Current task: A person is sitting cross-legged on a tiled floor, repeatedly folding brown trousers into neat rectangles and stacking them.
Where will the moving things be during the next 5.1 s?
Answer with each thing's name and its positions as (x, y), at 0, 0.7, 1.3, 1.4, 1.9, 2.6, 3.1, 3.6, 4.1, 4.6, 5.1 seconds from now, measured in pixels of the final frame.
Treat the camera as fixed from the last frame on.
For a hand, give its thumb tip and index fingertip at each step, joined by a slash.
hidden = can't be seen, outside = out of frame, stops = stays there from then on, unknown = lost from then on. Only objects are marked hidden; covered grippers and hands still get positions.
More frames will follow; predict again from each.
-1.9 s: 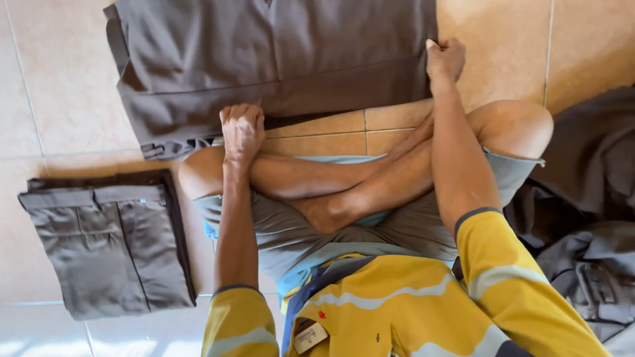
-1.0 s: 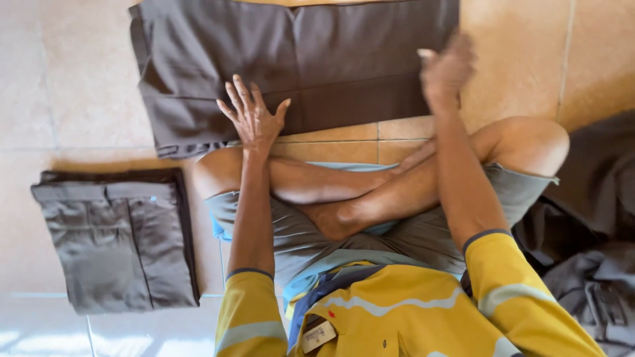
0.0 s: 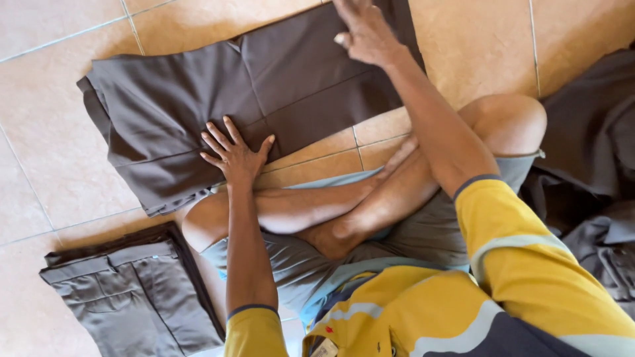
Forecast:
brown trousers: (254, 94) (254, 101) (251, 102) (239, 114) (224, 111) (275, 85) (277, 86) (282, 86) (280, 81) (275, 86) (254, 99)
left hand: (272, 137)/(223, 119) (270, 145)/(228, 124) (328, 156)/(308, 124) (330, 156)/(315, 124) (329, 155)/(318, 131) (327, 158)/(322, 132) (280, 136)/(252, 131) (188, 96)/(178, 63) (173, 56)/(175, 53) (221, 89)/(198, 73) (286, 117)/(274, 115)
right hand: (339, 34)/outside (407, 49)/(418, 50) (389, 25)/(397, 20) (338, 43)/(343, 41) (325, 77)/(340, 74) (446, 30)/(479, 4) (379, 64)/(395, 43) (380, 72)/(395, 42) (384, 74)/(396, 42) (394, 71)/(397, 51) (342, 88)/(340, 71)

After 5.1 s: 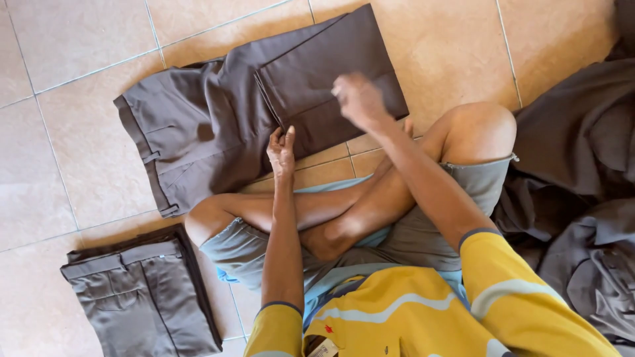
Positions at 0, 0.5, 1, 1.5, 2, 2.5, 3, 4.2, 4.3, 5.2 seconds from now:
brown trousers: (263, 111) (269, 108) (274, 105) (271, 106) (305, 94) (242, 126) (266, 99) (281, 104) (281, 100) (222, 59)
left hand: (293, 129)/(282, 128) (287, 133)/(275, 127) (288, 123)/(279, 117) (287, 125)/(270, 116) (328, 126)/(316, 115) (312, 149)/(314, 134) (314, 128)/(328, 129) (232, 142)/(225, 159) (248, 138)/(227, 156) (264, 88)/(261, 83)
right hand: (339, 98)/(338, 84) (390, 65)/(399, 65) (393, 69)/(410, 68) (391, 71)/(405, 71) outside/(458, 14) (202, 109)/(210, 115) (339, 94)/(348, 91) (323, 108)/(331, 81) (321, 106)/(331, 78) (298, 27)/(286, 32)

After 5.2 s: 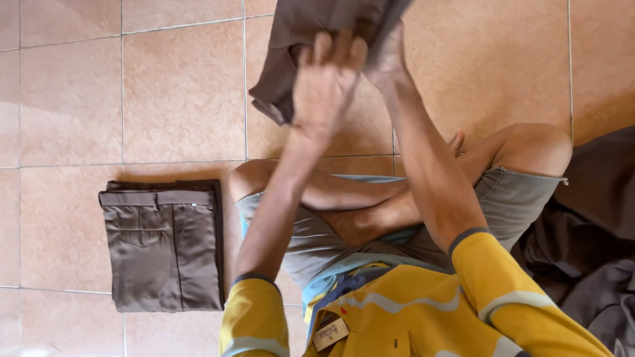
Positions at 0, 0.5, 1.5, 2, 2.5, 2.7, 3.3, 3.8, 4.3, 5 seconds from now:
brown trousers: (313, 30) (351, 69) (351, 81) (371, 77) (375, 80) (377, 81) (379, 88) (380, 92) (367, 93) (365, 87)
left hand: (353, 57)/(353, 52) (365, 148)/(355, 133) (346, 125)/(346, 132) (311, 114)/(298, 126) (340, 126)/(339, 140) (351, 131)/(348, 138) (307, 109)/(304, 112) (314, 109)/(306, 109) (295, 108)/(288, 111) (296, 103)/(292, 108)
right hand: (385, 20)/(367, 25) (376, 120)/(390, 119) (387, 114)/(404, 117) (402, 103)/(419, 79) (427, 91)/(457, 84) (424, 101)/(434, 94) (438, 111)/(440, 110) (445, 115)/(447, 117) (418, 113)/(425, 122) (419, 72)/(439, 44)

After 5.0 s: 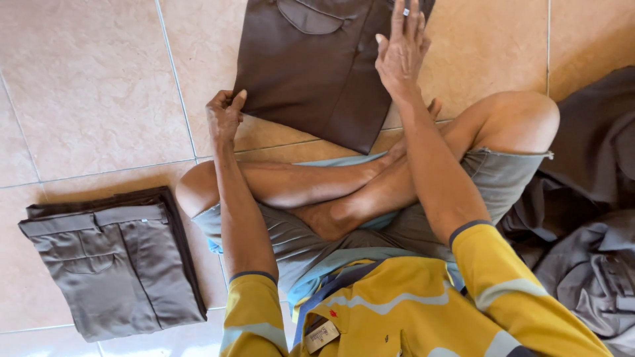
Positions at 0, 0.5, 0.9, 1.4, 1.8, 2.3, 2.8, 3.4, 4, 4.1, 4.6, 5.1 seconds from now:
brown trousers: (322, 61) (327, 59) (296, 64) (300, 59) (300, 64) (304, 64) (305, 69) (299, 73) (304, 80) (301, 83) (305, 79) (305, 80)
left hand: (242, 90)/(239, 97) (252, 101)/(235, 112) (207, 69)/(184, 65) (280, 85)/(250, 70) (270, 64)/(244, 42) (268, 55)/(239, 34) (283, 115)/(233, 96) (292, 121)/(239, 100) (286, 104)/(239, 84) (281, 98)/(233, 80) (279, 97)/(233, 81) (256, 82)/(216, 82)
right hand: (384, 35)/outside outside (371, 58)/(399, 49) (386, 44)/(397, 38) (354, 62)/(364, 33) (347, 67)/(360, 36) (370, 66)/(403, 44) (370, 75)/(384, 72) (349, 71)/(376, 36) (332, 79)/(355, 38) (340, 77)/(361, 41) (363, 53)/(386, 48)

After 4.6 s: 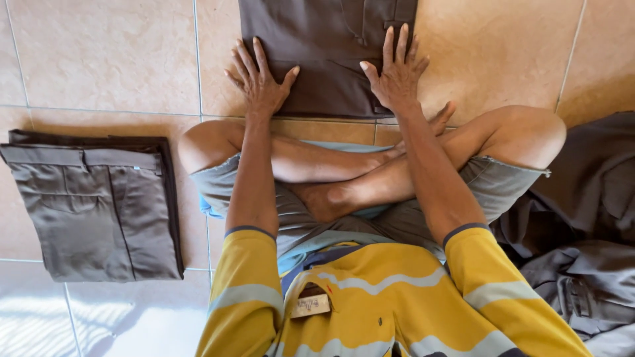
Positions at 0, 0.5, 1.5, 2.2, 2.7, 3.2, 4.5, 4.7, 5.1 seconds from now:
brown trousers: (327, 56) (327, 57) (330, 57) (234, 47) (58, 203) (90, 215) (105, 199) stops
left hand: (298, 69)/(254, 41) (276, 47)/(235, 38) (273, 51)/(258, 41) (123, 111)/(109, 106) outside (85, 297)/(87, 295) (100, 223)/(70, 261) (109, 154)/(58, 177) (312, 3)/outside
right hand: (363, 61)/(392, 29) (392, 41)/(415, 42) (388, 36)/(403, 37) outside outside (48, 179)/(26, 158) (134, 104)/(118, 49) (210, 41)/outside (512, 15)/outside

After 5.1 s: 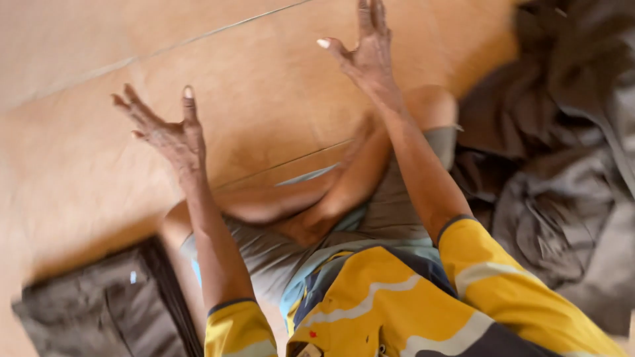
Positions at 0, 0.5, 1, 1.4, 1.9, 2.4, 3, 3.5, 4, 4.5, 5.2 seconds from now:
brown trousers: hidden (589, 150) (589, 150) (567, 139) (548, 144) (523, 143) (491, 132) (442, 118) (372, 24) (230, 130) (223, 127)
left hand: (187, 92)/(125, 92) (457, 11)/outside (606, 84)/(612, 22) (606, 125)/(597, 88) (608, 117)/(563, 76) (506, 131)/(517, 111) (468, 86)/(464, 67) (402, 59)/(411, 43) outside (174, 185)/(151, 185) (221, 147)/(211, 131)
right hand: (322, 42)/outside (511, 83)/(590, 59) (616, 145)/outside (585, 145)/(595, 150) (505, 172)/(510, 179) (559, 148)/(569, 147) (537, 129)/(551, 129) (445, 115)/(451, 101) outside (248, 153)/(227, 117) (275, 146)/(265, 133)

